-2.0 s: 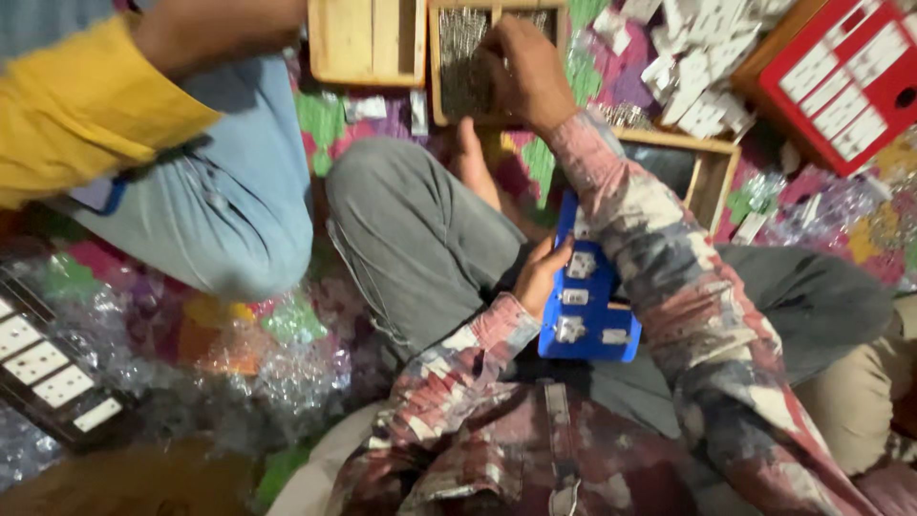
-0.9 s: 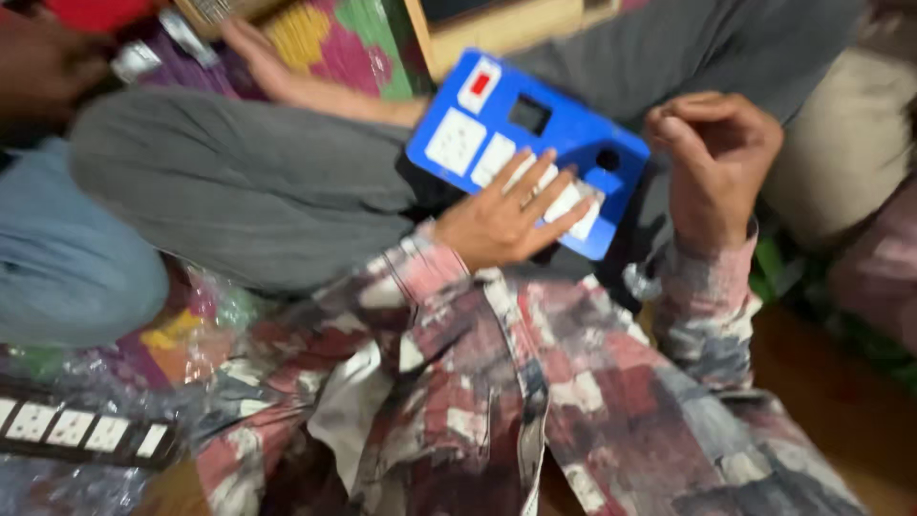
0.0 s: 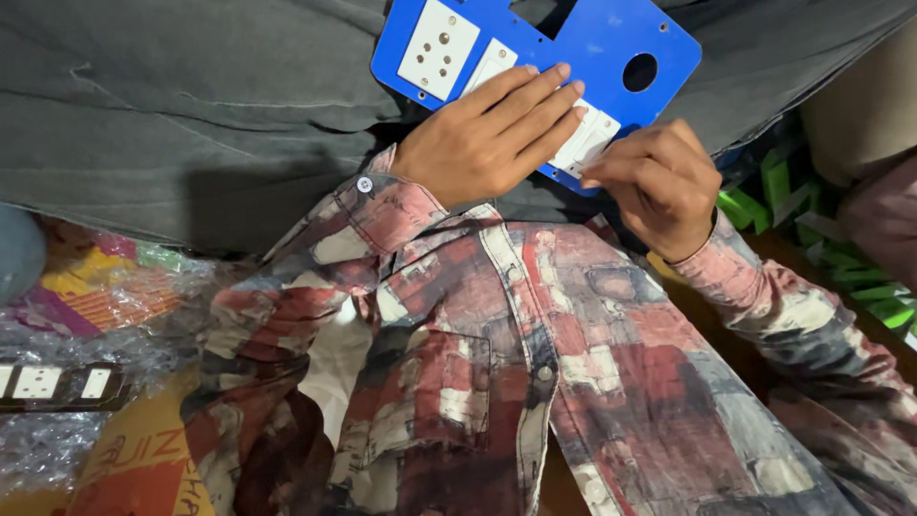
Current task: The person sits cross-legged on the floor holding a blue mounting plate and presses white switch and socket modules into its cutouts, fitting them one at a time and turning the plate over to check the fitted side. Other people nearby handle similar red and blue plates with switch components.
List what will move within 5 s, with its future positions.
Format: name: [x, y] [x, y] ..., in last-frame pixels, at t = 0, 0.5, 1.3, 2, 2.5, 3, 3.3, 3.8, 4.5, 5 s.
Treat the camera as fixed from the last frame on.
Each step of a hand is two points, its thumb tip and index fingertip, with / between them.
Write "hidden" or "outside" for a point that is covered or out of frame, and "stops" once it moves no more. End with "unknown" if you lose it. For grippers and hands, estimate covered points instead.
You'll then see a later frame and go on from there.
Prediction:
blue mounting plate: [536, 64] [532, 66] [542, 35] [537, 49] [533, 89] [759, 257] [712, 259] outside [285, 8] [200, 152]
left hand: [536, 144]/[567, 103] [534, 150]/[561, 106] [539, 151]/[582, 99] [528, 153]/[569, 106] [525, 164]/[574, 138] unknown
right hand: [594, 170]/[594, 171] [573, 169]/[580, 170] [601, 173]/[593, 165] [586, 188]/[582, 180] [577, 211]/[566, 197] [834, 142]/[877, 142] unknown

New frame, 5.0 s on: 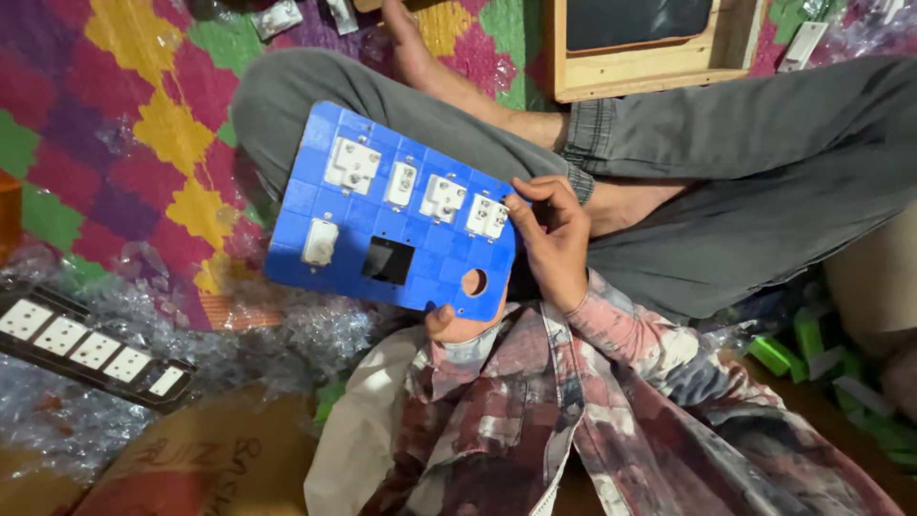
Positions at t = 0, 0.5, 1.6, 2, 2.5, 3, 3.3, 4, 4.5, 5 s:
blue mounting plate: [398, 212] [368, 214] [351, 211] [361, 209] [385, 196] [378, 205] [357, 226] [361, 201] stops
left hand: [457, 280]/[477, 253] [457, 258]/[433, 243] [465, 302]/[461, 279] [463, 289]/[458, 288] [467, 285]/[450, 259] [426, 295]/[417, 225] [395, 319]/[400, 229] [390, 287]/[399, 209] [418, 295]/[422, 248] [416, 294]/[417, 268]
right hand: [510, 200]/[515, 191] [476, 225]/[480, 196] [470, 244]/[468, 194] [476, 203]/[467, 180] [448, 56]/[439, 57] outside outside [500, 203]/[494, 187] [488, 210]/[488, 197] [485, 206]/[482, 189]

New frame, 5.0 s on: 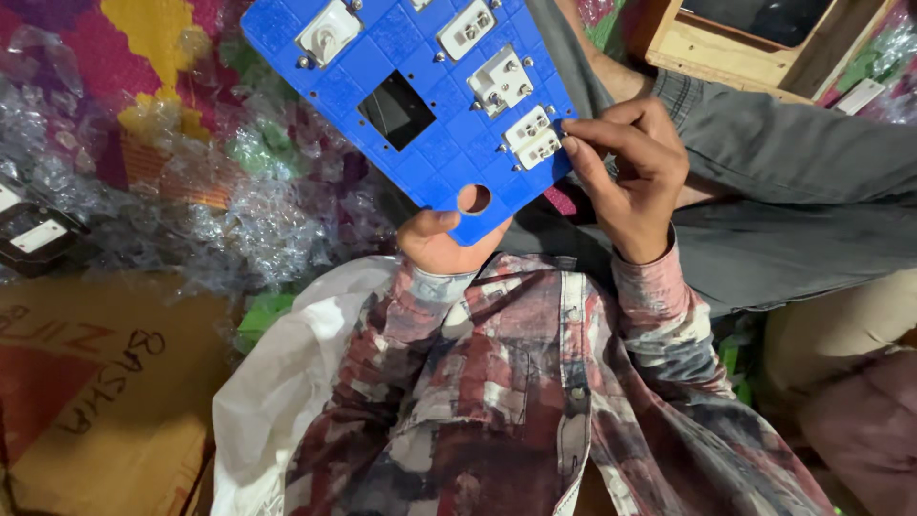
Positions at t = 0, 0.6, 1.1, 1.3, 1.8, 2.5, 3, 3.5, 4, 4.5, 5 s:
left hand: [449, 215]/[462, 186] [452, 221]/[465, 190] [449, 220]/[459, 201] [449, 220]/[461, 194] [447, 223]/[468, 164] [448, 223]/[473, 157] [449, 223]/[463, 192] [443, 221]/[476, 169] [443, 223]/[472, 172] [440, 216]/[473, 158] [441, 217]/[470, 161]
right hand: [565, 142]/[574, 120] [558, 139]/[575, 123] [588, 137]/[599, 135] [589, 146]/[598, 144] [583, 147]/[597, 138] [568, 143]/[576, 124] [566, 147]/[576, 126] [572, 152]/[582, 136] [563, 172]/[594, 144] stops

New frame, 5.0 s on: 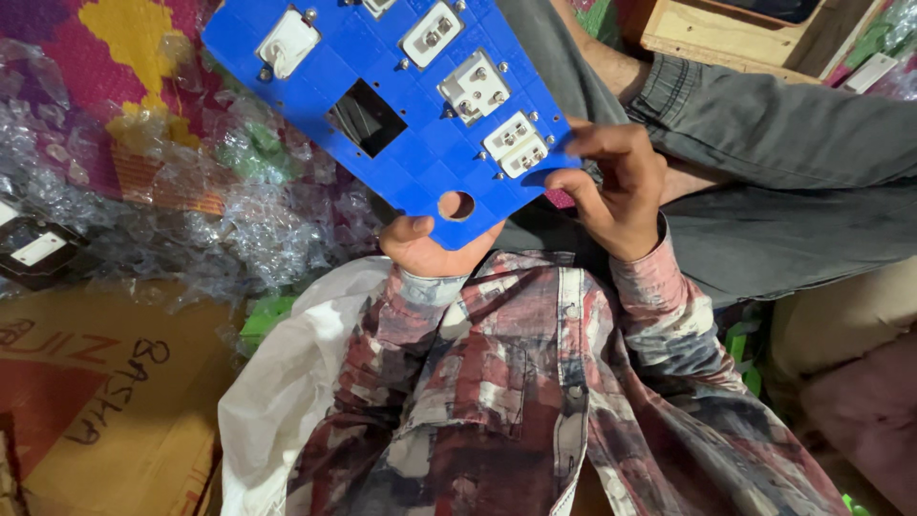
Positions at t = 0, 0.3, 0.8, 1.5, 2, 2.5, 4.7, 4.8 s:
blue mounting plate: [397, 92] [397, 92] [397, 96] [531, 110] [754, 124] [755, 77] [731, 95] [720, 109]
white switch module: hidden hidden hidden hidden hidden hidden outside [800, 58]
left hand: [425, 220]/[451, 161] [423, 217]/[450, 157] [425, 219]/[449, 153] [556, 273]/[568, 198] [701, 119]/[728, 14] [684, 64]/[691, 44] [670, 64]/[681, 54] [677, 76]/[678, 65]
right hand: [545, 172]/[574, 143] [543, 170]/[571, 144] [547, 175]/[567, 146] [621, 211]/[629, 166] [828, 172]/[792, 152] [880, 119]/outside [900, 12]/outside [871, 60]/[828, 46]

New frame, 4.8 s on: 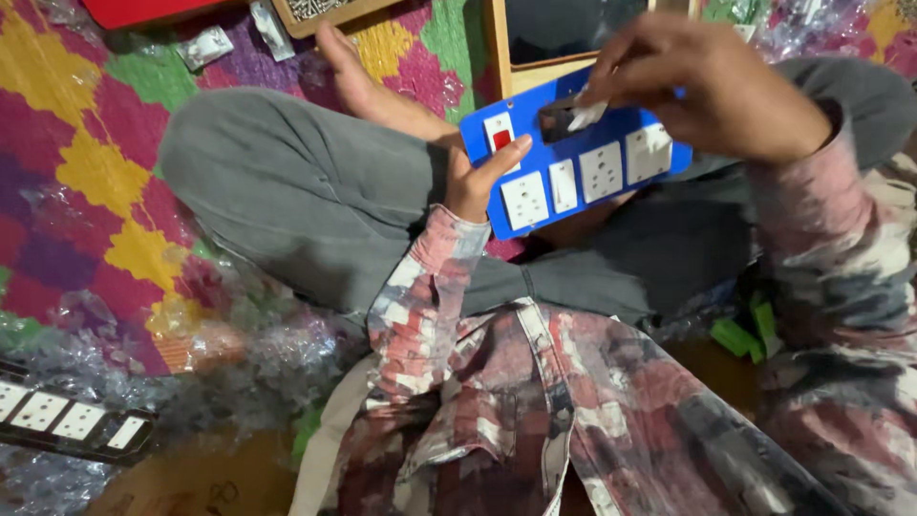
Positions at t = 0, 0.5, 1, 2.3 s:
white switch module: [587, 113] [551, 146] [538, 128] [532, 127]
left hand: [526, 143]/[527, 132] [547, 170]/[541, 140] [533, 161]/[520, 134] [523, 145]/[509, 129]
right hand: [644, 93]/[600, 100] [567, 141]/[577, 116] [562, 151]/[571, 127] [569, 170]/[565, 152]

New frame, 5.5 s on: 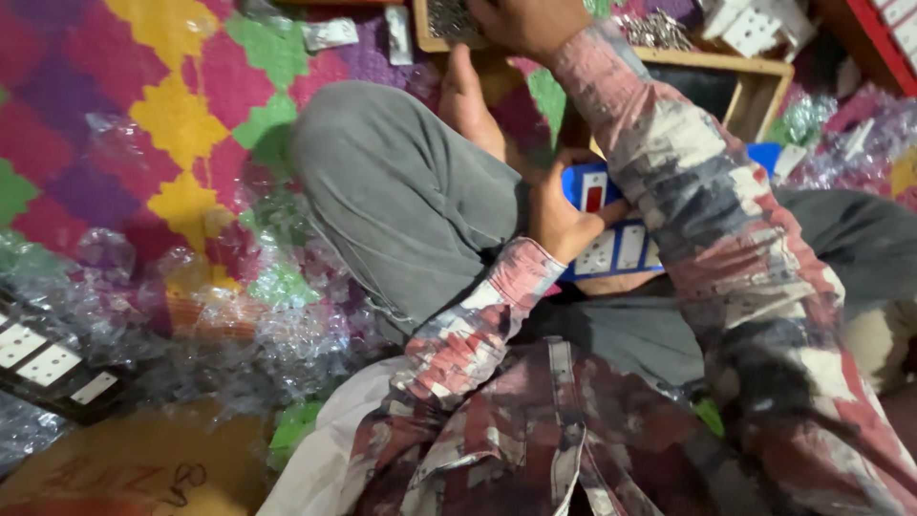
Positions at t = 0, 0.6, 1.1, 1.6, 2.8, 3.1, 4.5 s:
blue mounting plate: [638, 218] [633, 223] [660, 223] [664, 220] [664, 227] [667, 226] [659, 231]
left hand: [626, 202]/[596, 159] [628, 198]/[594, 160] [635, 210]/[601, 175] [635, 211]/[603, 175] [636, 216]/[601, 183] stops

